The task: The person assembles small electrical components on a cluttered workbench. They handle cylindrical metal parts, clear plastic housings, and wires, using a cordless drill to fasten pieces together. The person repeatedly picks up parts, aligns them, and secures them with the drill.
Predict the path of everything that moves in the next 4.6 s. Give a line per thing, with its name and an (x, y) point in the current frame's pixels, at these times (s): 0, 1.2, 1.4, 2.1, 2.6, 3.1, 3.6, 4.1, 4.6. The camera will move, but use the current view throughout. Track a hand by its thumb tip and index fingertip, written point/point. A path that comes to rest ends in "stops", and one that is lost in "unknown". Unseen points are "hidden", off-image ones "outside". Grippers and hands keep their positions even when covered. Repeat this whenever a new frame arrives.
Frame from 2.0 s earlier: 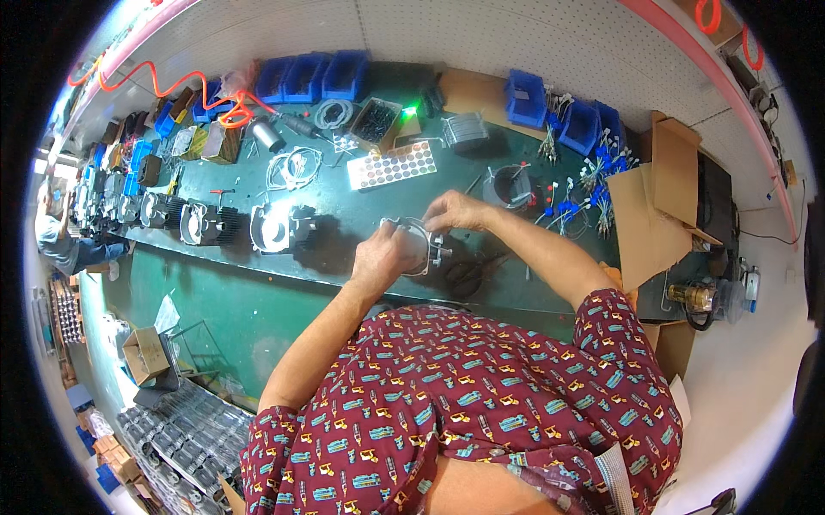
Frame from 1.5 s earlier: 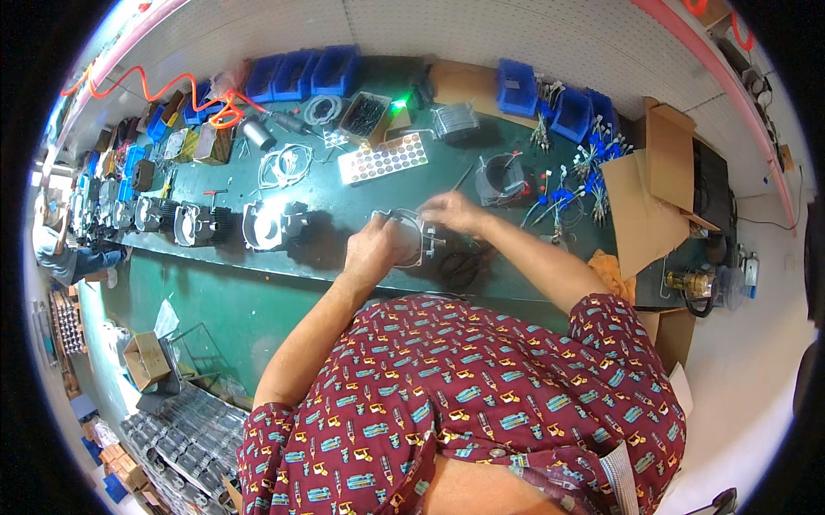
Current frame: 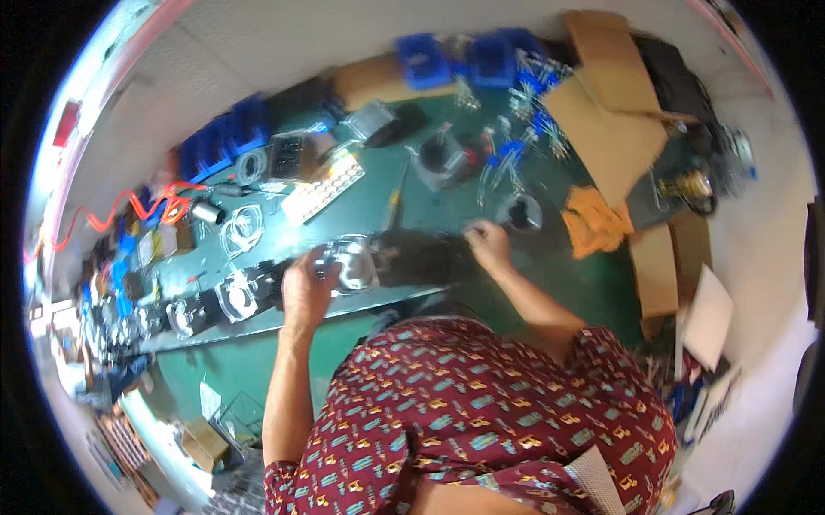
finned metal motor housing: (348, 264) (329, 276) stops
teal cordless drill: hidden hidden hidden hidden (123, 330) (123, 330) (123, 330) (126, 326) (88, 352)
left hand: (338, 269)/(325, 250) (312, 416)/(315, 420) (305, 424)/(307, 429) (247, 411)/(248, 412) (176, 370)/(175, 369) (176, 383)/(177, 382) (151, 334)/(141, 319) (154, 332)/(148, 316) (118, 352)/(119, 344)
right hand: (467, 231)/(468, 228) (264, 221)/(265, 214) (252, 218)/(254, 214) (173, 261)/(177, 256) (161, 243)/(165, 234) (177, 239)/(181, 231) (139, 227)/(141, 227) (113, 290)/(116, 288) (125, 315)/(127, 311)

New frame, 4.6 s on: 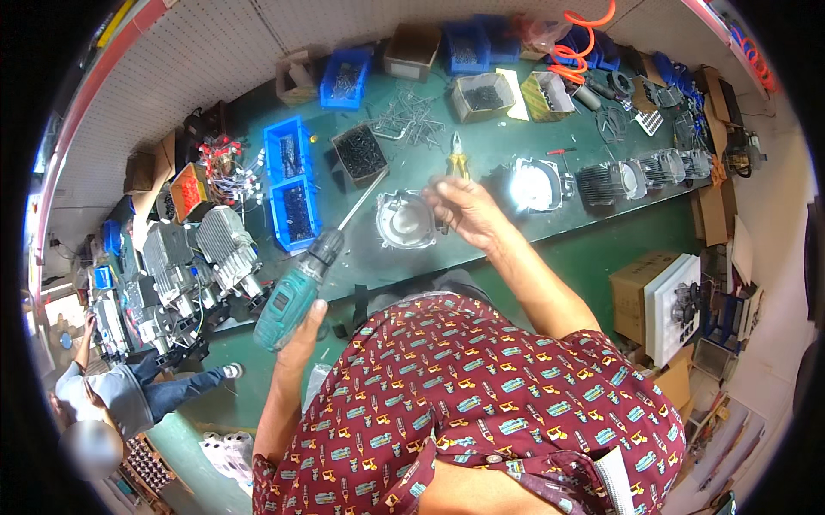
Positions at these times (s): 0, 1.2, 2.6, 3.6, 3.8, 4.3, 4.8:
teal cordless drill: (293, 296) (358, 319) (473, 160) (343, 255) (329, 267) (302, 292) (294, 299)
left hand: (320, 304)/(309, 288) (349, 317)/(338, 308) (374, 224)/(363, 201) (339, 284)/(330, 262) (339, 291)/(332, 273) (334, 300)/(328, 282) (327, 305)/(317, 284)
right hand: (442, 184)/(433, 181) (433, 177)/(425, 187) (421, 216)/(415, 195) (453, 191)/(444, 186) (444, 186)/(438, 183) (441, 180)/(433, 180) (437, 187)/(435, 188)

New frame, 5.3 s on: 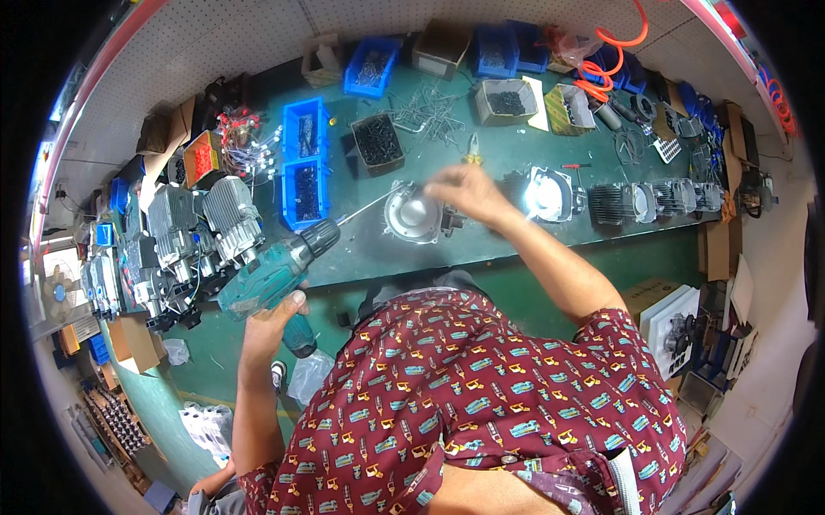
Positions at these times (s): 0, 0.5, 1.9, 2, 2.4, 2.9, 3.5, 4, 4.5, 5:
teal cordless drill: (272, 277) (296, 281) (352, 204) (348, 218) (343, 200) (302, 261) (303, 268) (296, 287) (342, 291) (407, 256)
left hand: (299, 296)/(295, 277) (315, 303)/(301, 279) (339, 237)/(331, 219) (337, 246)/(330, 225) (352, 243)/(347, 213) (334, 284)/(325, 259) (336, 290)/(331, 273) (326, 309)/(322, 289) (357, 311)/(342, 293) (401, 288)/(394, 263)
right hand: (424, 196)/(422, 186) (422, 248)/(415, 209) (416, 248)/(410, 214) (416, 249)/(411, 215) (415, 248)/(409, 212) (451, 182)/(440, 179) (453, 178)/(452, 189) (450, 176)/(449, 188) (431, 205)/(434, 188) (427, 202)/(433, 196)

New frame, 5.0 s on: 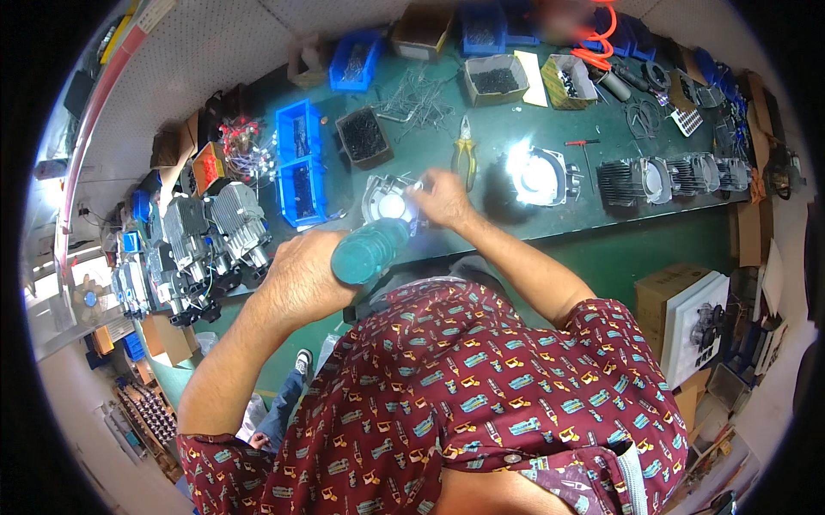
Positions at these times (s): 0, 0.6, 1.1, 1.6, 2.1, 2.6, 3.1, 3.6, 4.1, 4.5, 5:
teal cordless drill: (369, 251) (342, 258) (312, 273) (310, 272) (299, 275) (283, 293) (284, 280) (323, 264) (335, 265) (324, 259) (314, 248)
left hand: (361, 282)/(357, 258) (364, 292)/(352, 264) (340, 296)/(334, 273) (335, 296)/(331, 276) (326, 294)/(324, 275) (308, 309)/(301, 288) (303, 302)/(299, 277) (313, 286)/(311, 268) (316, 286)/(317, 264) (314, 289)/(312, 267) (337, 273)/(333, 250)
right hand: (413, 192)/(423, 184) (414, 185)/(419, 180) (454, 180)/(443, 175) (441, 186)/(435, 178) (433, 189)/(422, 181) (421, 204)/(408, 202) (407, 189)/(414, 167) (406, 187)/(404, 172) (402, 189)/(400, 176) (399, 188)/(397, 180) (481, 191)/(477, 179)

